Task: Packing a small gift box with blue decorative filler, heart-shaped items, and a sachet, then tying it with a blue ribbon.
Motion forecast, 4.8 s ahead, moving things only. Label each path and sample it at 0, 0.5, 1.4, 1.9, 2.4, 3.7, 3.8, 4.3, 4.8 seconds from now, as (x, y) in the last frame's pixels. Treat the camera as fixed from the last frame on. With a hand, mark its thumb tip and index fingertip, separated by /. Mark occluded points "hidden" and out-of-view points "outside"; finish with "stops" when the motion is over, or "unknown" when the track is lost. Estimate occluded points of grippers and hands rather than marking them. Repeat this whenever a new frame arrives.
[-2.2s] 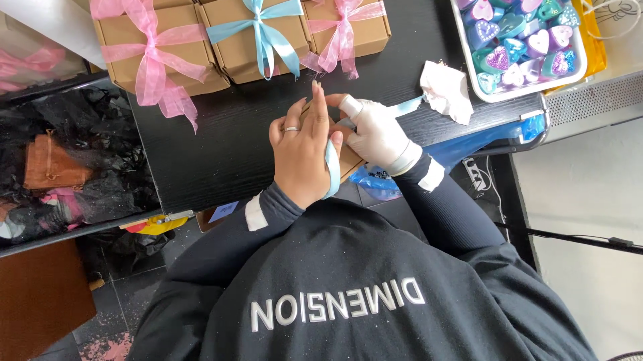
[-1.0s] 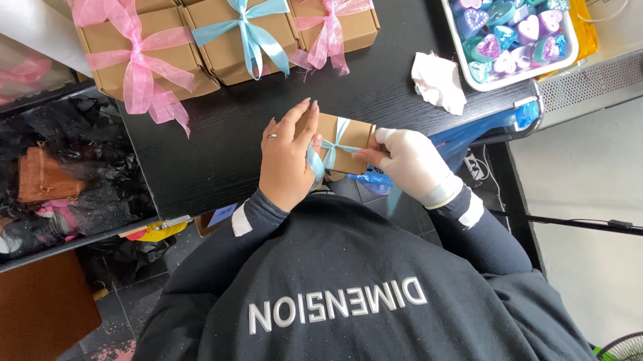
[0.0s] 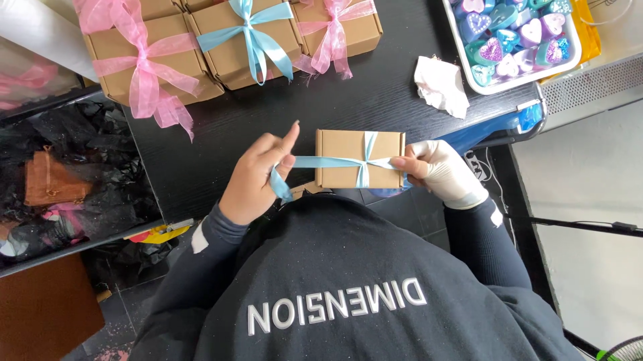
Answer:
small brown cardboard gift box: (360, 158) (358, 168) (341, 157) (321, 162) (322, 174) (294, 150) (294, 150) (304, 161) (302, 165)
light blue satin ribbon: (360, 163) (358, 172) (348, 158) (329, 162) (330, 173) (303, 155) (303, 155) (309, 165) (307, 171)
left hand: (290, 156)/(295, 123) (263, 193)/(282, 189) (274, 136)/(312, 151) (261, 124)/(294, 145) (257, 124)/(327, 130) (268, 134)/(278, 109) (268, 134)/(276, 107) (276, 133)/(288, 111) (272, 135)/(292, 110)
right hand: (394, 158)/(401, 175) (395, 159)/(407, 175) (386, 142)/(390, 157) (376, 159)/(368, 164) (377, 165)/(361, 164) (358, 161)/(375, 167) (358, 158)/(375, 164) (353, 175)/(361, 175) (354, 175)/(348, 174)

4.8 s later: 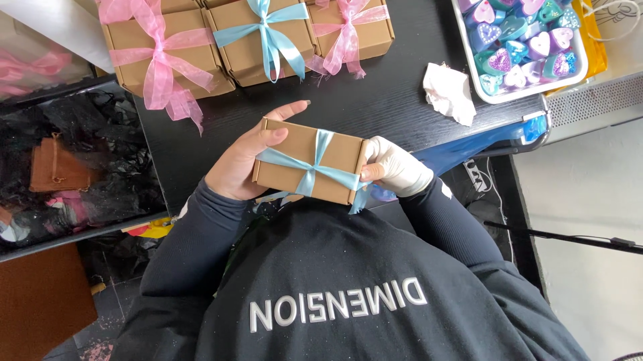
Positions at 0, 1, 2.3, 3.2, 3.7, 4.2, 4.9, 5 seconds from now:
small brown cardboard gift box: (309, 161) (310, 145) (324, 146) (321, 146) (319, 150) (322, 151) (325, 145) (325, 144)
light blue satin ribbon: (314, 167) (317, 147) (328, 140) (330, 141) (314, 149) (316, 150) (327, 145) (328, 143)
left hand: (283, 130)/(302, 107) (284, 124)/(292, 103) (305, 134)/(300, 102) (349, 198)/(348, 169) (206, 100)/(198, 74) (303, 157)/(289, 156) (334, 156)/(322, 136) (334, 156)/(323, 135)
right hand: (361, 174)/(354, 173) (367, 136)/(371, 150) (353, 128)/(352, 146) (356, 129)/(348, 141) (352, 131)/(347, 149) (353, 130)/(348, 148) (371, 137)/(361, 147) (364, 140)/(351, 149)

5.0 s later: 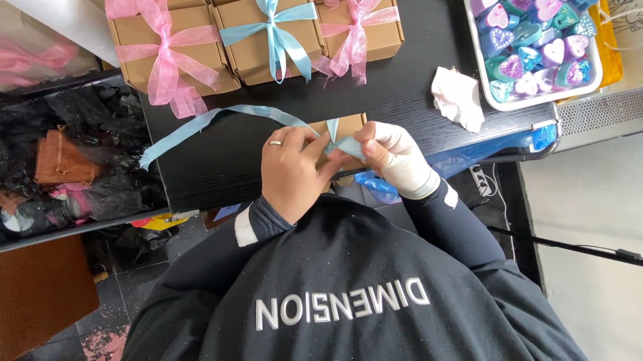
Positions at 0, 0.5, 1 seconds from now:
left hand: (338, 157)/(328, 136) (330, 150)/(326, 114) (330, 148)/(313, 100)
right hand: (369, 142)/(355, 151) (360, 144)/(355, 151) (334, 174)/(341, 148)

